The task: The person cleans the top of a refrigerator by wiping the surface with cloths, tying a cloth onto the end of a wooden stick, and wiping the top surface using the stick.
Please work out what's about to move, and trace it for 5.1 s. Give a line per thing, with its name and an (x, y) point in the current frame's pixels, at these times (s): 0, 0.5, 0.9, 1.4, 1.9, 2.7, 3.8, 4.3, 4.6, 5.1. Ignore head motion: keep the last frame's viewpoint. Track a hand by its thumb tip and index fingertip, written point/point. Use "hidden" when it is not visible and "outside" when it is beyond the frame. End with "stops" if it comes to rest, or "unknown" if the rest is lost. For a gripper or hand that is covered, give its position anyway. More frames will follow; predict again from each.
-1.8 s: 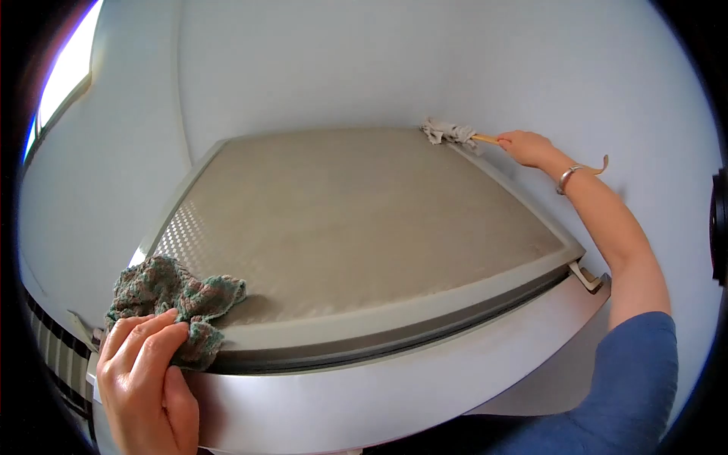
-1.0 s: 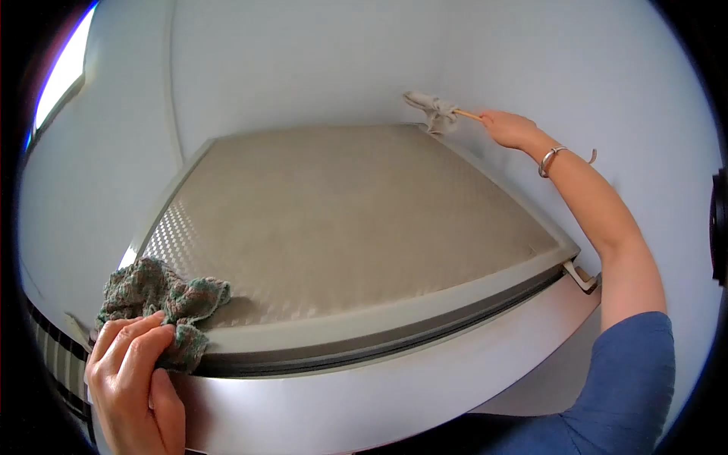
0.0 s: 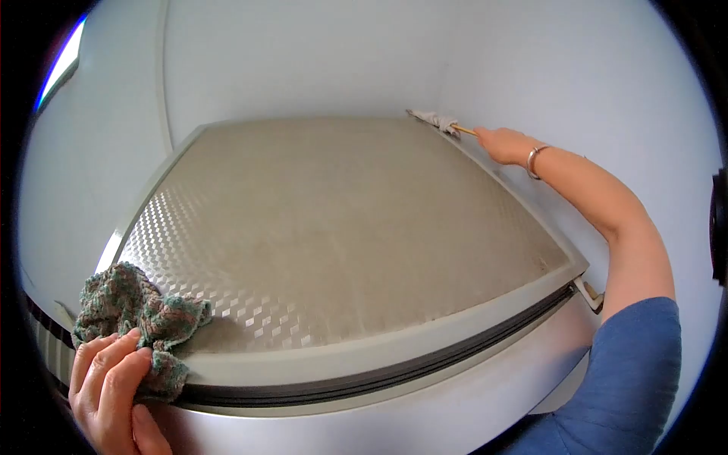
wooden stick with a white cloth tied to its end: (453, 126) (442, 120) (427, 116) (346, 110) (458, 129) (426, 117) (453, 130) (361, 117) (341, 118) (402, 129)
left hand: (131, 392)/(137, 351) (133, 396)/(139, 353) (141, 396)/(142, 354) (139, 411)/(135, 370) (138, 402)/(129, 362) (138, 409)/(132, 368) (136, 402)/(125, 367) (136, 399)/(130, 368) (134, 406)/(128, 373) (125, 417)/(123, 385)
right hand: (486, 143)/(482, 139) (477, 131)/(468, 127) (471, 135)/(453, 125) (401, 121)/(380, 111) (504, 150)/(485, 135) (467, 132)/(454, 121) (478, 147)/(475, 142) (408, 140)/(391, 124) (392, 134)/(375, 123) (467, 158)/(443, 137)

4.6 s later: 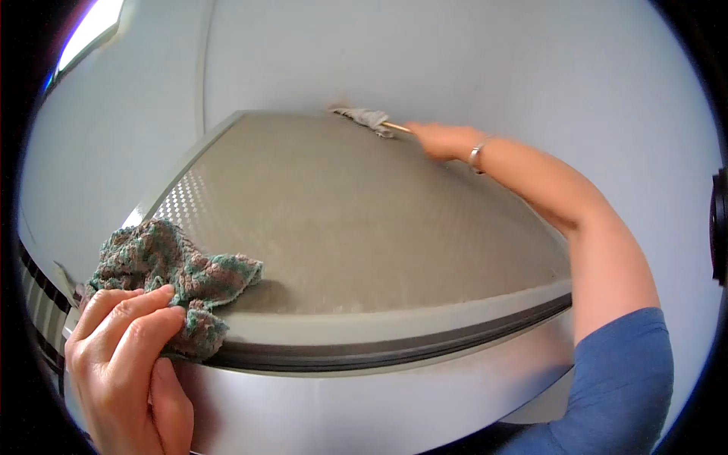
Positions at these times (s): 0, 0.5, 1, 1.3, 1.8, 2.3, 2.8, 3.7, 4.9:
wooden stick with a white cloth tied to its end: (382, 123) (439, 140) (481, 151) (481, 140) (527, 148) (473, 145) (477, 155) (592, 172) (536, 185)
left hand: (161, 365)/(161, 328) (148, 376)/(157, 338) (154, 368)/(158, 331) (146, 354)/(154, 323) (148, 360)/(155, 332) (167, 382)/(170, 354) outside (236, 449)/(262, 429) (158, 360)/(163, 341)
right hand: (428, 144)/(412, 132) (495, 174)/(474, 152) (516, 178)/(510, 160) (522, 159)/(515, 161) (570, 161)/(563, 150) (512, 167)/(507, 157) (530, 177)/(513, 161) (621, 188)/(614, 193) (561, 200)/(556, 199)

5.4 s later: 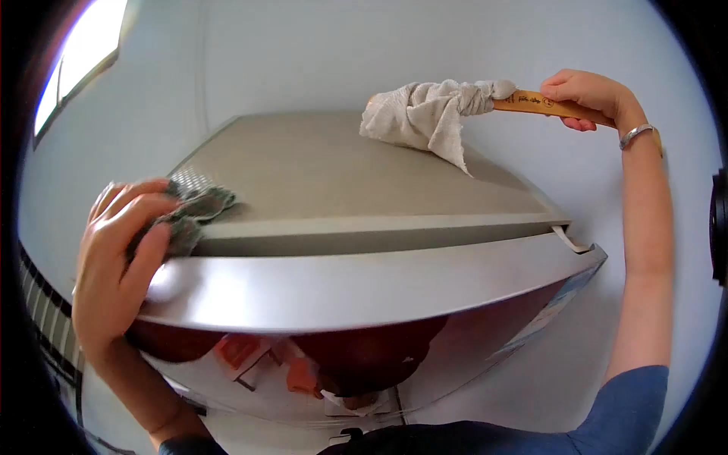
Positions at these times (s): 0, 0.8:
left hand: (157, 236)/(158, 204) (273, 64)/(262, 87)

